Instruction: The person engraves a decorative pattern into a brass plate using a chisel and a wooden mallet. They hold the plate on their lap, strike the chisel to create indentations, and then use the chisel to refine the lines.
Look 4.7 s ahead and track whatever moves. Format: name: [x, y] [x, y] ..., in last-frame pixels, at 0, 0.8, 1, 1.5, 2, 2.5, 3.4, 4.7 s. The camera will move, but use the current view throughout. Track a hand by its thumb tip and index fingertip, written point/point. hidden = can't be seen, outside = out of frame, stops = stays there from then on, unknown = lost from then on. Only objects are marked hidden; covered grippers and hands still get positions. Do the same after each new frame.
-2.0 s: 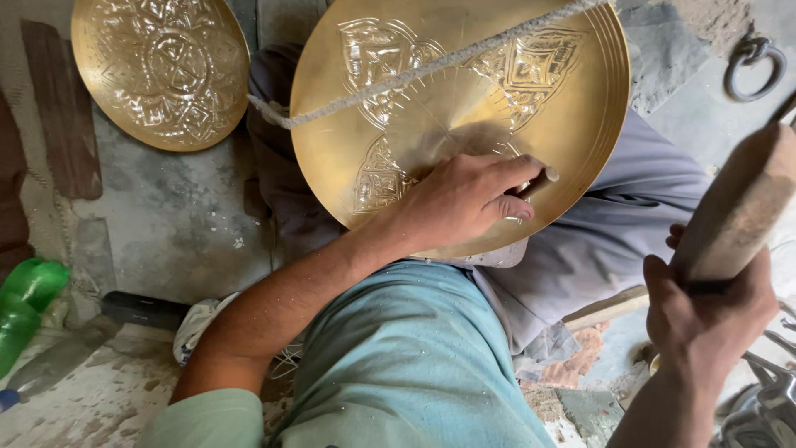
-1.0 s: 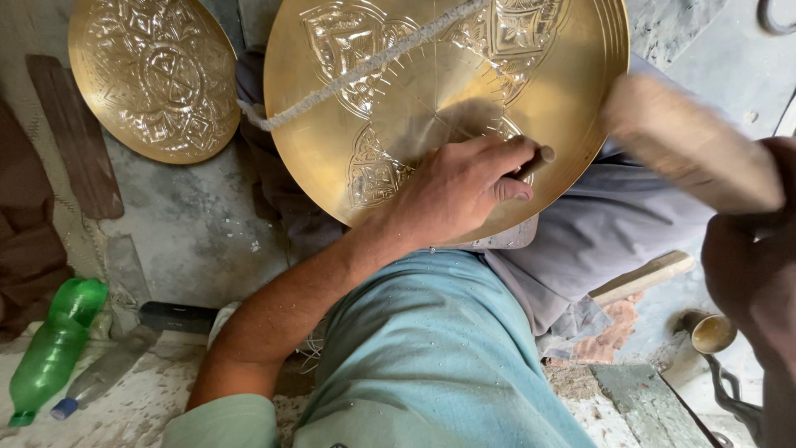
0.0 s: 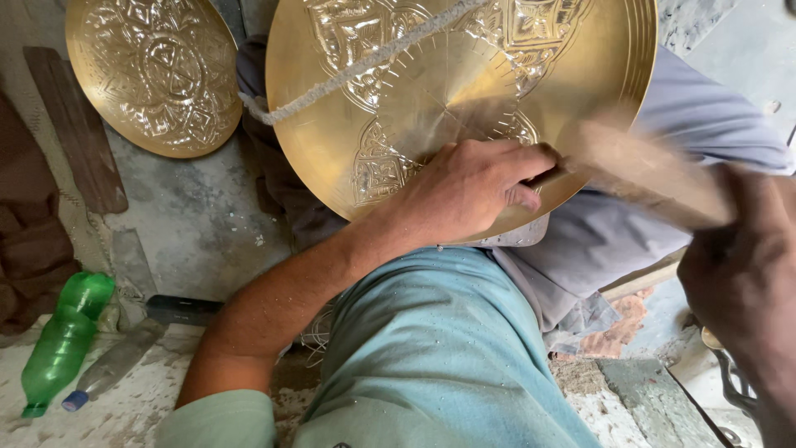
small chisel: [545, 177] [536, 179] [539, 179] [525, 189] [512, 194] [497, 194] [472, 197] [448, 209]
flat wooden mallet: [659, 177] [744, 186] [748, 197] [629, 220] [630, 225] [660, 242] [592, 241] [632, 276]
left hand: [548, 204]/[558, 165] [524, 201]/[535, 171] [524, 201]/[542, 171] [502, 205]/[515, 187] [487, 210]/[516, 186] [479, 212]/[507, 187] [445, 200]/[467, 196] [420, 210]/[432, 198]
right hand: [706, 225]/[719, 189] [669, 244]/[711, 204] [670, 248]/[705, 220] [669, 278]/[703, 243] [616, 276]/[656, 238] [594, 278]/[642, 243] [563, 295]/[610, 248] [532, 297]/[584, 267]

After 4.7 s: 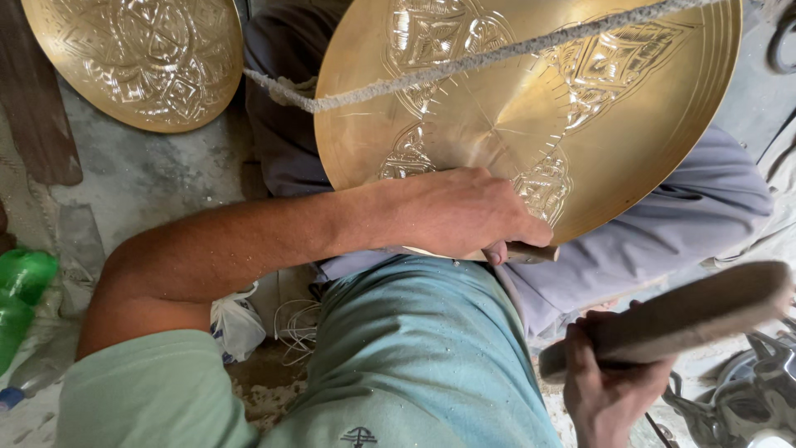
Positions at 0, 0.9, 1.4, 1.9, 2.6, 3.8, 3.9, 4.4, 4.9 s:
small chisel: [529, 253] [519, 252] [358, 190] [377, 164] [376, 172] [378, 204] [376, 189] [379, 191] [391, 218]
flat wooden mallet: [672, 324] [579, 293] [669, 209] [628, 97] [512, 98] [486, 144] [457, 115] [465, 114] [485, 163]
left hand: [497, 248]/[515, 240] [494, 233]/[529, 240] [392, 193]/[372, 185] [410, 181]/[368, 160] [408, 183]/[370, 179] [412, 195]/[378, 211] [408, 194]/[377, 209] [410, 199]/[376, 214] [421, 215]/[390, 221]
right hand: [574, 331]/[625, 309] [574, 328]/[606, 295] [643, 273]/[688, 231] [736, 179]/[784, 80] [680, 117]/[651, 33] [659, 154]/[602, 78] [681, 142]/[608, 31] [668, 117]/[545, 43] [672, 169]/[565, 74]

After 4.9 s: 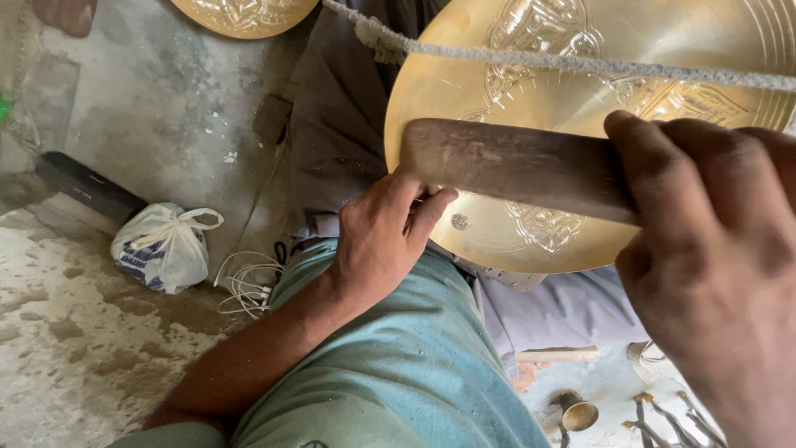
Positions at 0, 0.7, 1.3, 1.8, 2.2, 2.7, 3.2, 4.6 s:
large engraved brass plate: [578, 122] [578, 122] [578, 122] [578, 122] [578, 122] [578, 122] [578, 122] [592, 195]
small chisel: [427, 189] [423, 183] [426, 196] [427, 203] [390, 194] [333, 180] [324, 163] [328, 313]
flat wooden mallet: [535, 168] [531, 159] [533, 181] [521, 179] [507, 216] [759, 207] [634, 357] [514, 400]
white rope: [566, 63] [566, 63] [566, 63] [566, 63] [566, 63] [566, 63] [566, 63] [467, 272]
left hand: [452, 196]/[424, 191] [446, 200]/[416, 198] [450, 209]/[419, 211] [452, 212]/[421, 217] [442, 217]/[438, 201] [367, 181]/[343, 179] [346, 160]/[337, 139] [371, 260]/[369, 213]
right hand: [659, 220]/[628, 123] [646, 205]/[663, 129] [662, 229]/[623, 147] [648, 219]/[634, 128] [640, 229]/[620, 126] [670, 280]/[727, 271] [594, 343]/[604, 339] [499, 398]/[501, 345]

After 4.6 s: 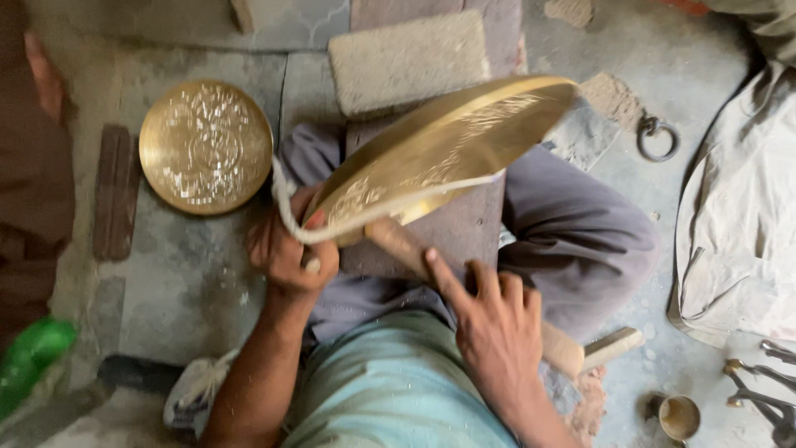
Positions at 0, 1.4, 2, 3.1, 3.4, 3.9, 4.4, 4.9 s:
large engraved brass plate: [442, 152] [399, 132] stops
small chisel: [310, 258] [283, 161] [258, 122] [239, 151] [273, 160] [418, 165] [452, 180] [428, 176]
flat wooden mallet: [473, 296] [541, 164] [552, 157] [590, 200] [590, 187] [584, 233] [601, 208] [538, 151]
white rope: [379, 209] [393, 154] [391, 92] [376, 73] [312, 75] stops
left hand: [317, 212]/[310, 195] [298, 144]/[295, 147] [281, 100]/[271, 129] [252, 158]/[246, 148] [294, 157]/[283, 151] [427, 185]/[422, 157] [443, 202]/[455, 170] [436, 194]/[428, 169]
right hand: [473, 310]/[435, 255] [505, 195]/[516, 170] [523, 195]/[535, 176] [554, 218]/[566, 218] [553, 209]/[570, 207] [547, 261]/[570, 250] [552, 227]/[590, 208] [548, 170]/[557, 134]

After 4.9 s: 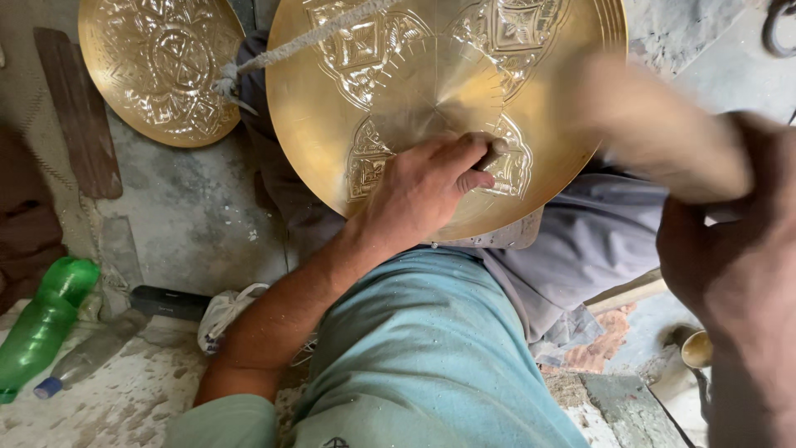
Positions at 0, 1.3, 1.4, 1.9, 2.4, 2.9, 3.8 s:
small chisel: [488, 156] [497, 173] [504, 174] [514, 200] [444, 160] [465, 159] [490, 186]
flat wooden mallet: [672, 137] [602, 183] [709, 179] [612, 225] [673, 167] [635, 133] [647, 216]
left hand: [496, 181]/[490, 147] [494, 197]/[502, 164] [494, 203]/[507, 164] [482, 207]/[512, 189] [458, 183]/[441, 152] [473, 190]/[462, 158] [461, 193]/[495, 177]
right hand: [680, 168]/[717, 116] [658, 229]/[676, 180] [650, 227]/[698, 187] [607, 262]/[635, 240] [640, 234]/[671, 196] [665, 191]/[658, 148] [615, 258]/[658, 233]

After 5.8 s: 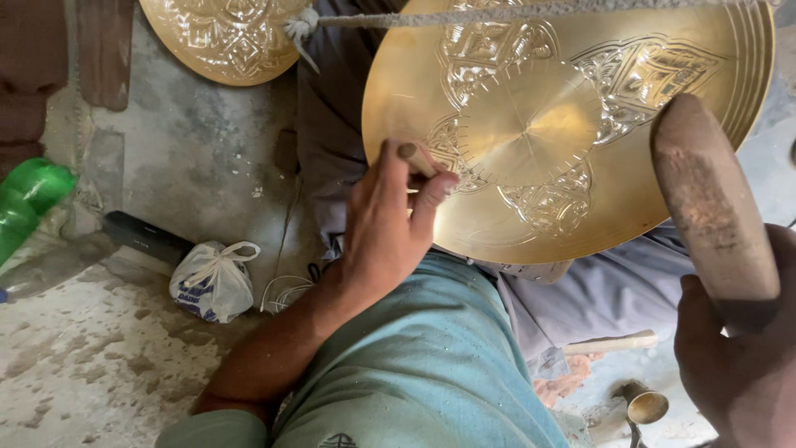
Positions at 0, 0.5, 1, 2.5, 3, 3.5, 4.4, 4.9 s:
small chisel: [422, 164] [440, 165] [464, 174] [429, 192] [453, 180] [442, 191] [448, 179] [458, 178]
flat wooden mallet: [715, 218] [672, 162] [575, 172] [515, 172] [559, 165] [534, 161] [550, 126] [596, 85]
left hand: [454, 174]/[425, 162] [466, 179]/[442, 162] [475, 185]/[468, 158] [457, 193]/[432, 182] [469, 196]/[448, 175] [462, 199]/[438, 190] [472, 198]/[440, 190] [478, 205]/[447, 190]
right hand: [691, 284]/[740, 241] [681, 252]/[707, 209] [676, 197]/[678, 148] [641, 211]/[604, 130] [671, 202]/[652, 131] [642, 186]/[608, 111] [660, 166]/[635, 120] [666, 180]/[657, 106]

